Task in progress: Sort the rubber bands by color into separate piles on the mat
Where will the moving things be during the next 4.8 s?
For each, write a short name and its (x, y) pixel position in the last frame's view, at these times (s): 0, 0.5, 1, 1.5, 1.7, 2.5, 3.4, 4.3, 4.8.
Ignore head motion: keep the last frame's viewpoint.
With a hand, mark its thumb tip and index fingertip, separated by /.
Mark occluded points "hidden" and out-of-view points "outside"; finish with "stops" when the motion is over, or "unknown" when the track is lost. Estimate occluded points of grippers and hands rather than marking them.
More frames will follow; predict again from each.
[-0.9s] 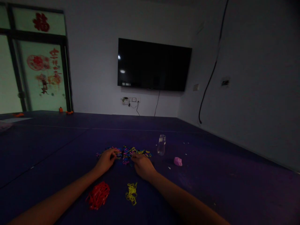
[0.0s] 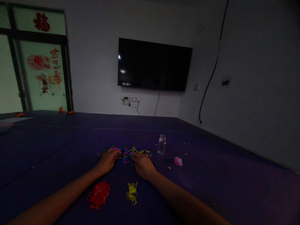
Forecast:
yellow rubber band: hidden hidden hidden hidden hidden hidden hidden (124, 155) (130, 187)
left hand: (115, 157)/(121, 154) (115, 157)/(121, 153) (114, 156)/(117, 152) (115, 157)/(120, 153) (115, 157)/(122, 154) (115, 157)/(123, 154) (116, 158)/(125, 156) (124, 155)/(126, 155) (133, 187)/(137, 182)
right hand: (137, 164)/(130, 162) (139, 158)/(131, 154) (139, 159)/(131, 156) (139, 159)/(131, 156) (139, 159)/(131, 156) (139, 159)/(131, 156) (139, 159)/(131, 156) (138, 160)/(134, 164) (141, 158)/(137, 160)

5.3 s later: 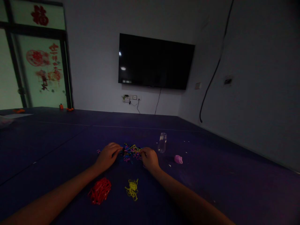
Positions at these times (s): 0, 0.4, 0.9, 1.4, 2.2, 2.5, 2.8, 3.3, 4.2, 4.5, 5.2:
left hand: (120, 150)/(125, 150) (122, 161)/(130, 157) (122, 159)/(125, 159) (122, 159)/(127, 158) (122, 157)/(125, 157) (122, 158)/(125, 159) (121, 156)/(122, 158) (122, 159)/(127, 159) (122, 158)/(127, 156) (122, 159)/(127, 154) (122, 159)/(127, 158)
right hand: (143, 153)/(138, 154) (134, 159)/(127, 157) (131, 163)/(127, 158) (131, 162)/(128, 158) (134, 159)/(131, 159) (131, 162)/(128, 159) (133, 160)/(130, 159) (131, 162)/(127, 159) (132, 161)/(131, 163) (132, 161)/(129, 159) (133, 158)/(132, 161)

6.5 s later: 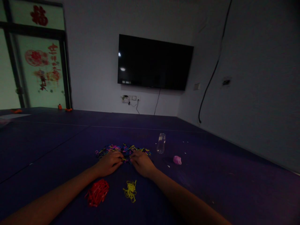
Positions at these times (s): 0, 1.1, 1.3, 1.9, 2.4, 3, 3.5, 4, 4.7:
right hand: (131, 161)/(130, 163) (131, 160)/(130, 163) (131, 160)/(129, 163) (133, 155)/(130, 159) (133, 155)/(133, 162) (134, 155)/(135, 162) (134, 156)/(136, 165) (135, 154)/(134, 161) (134, 160)/(132, 166)

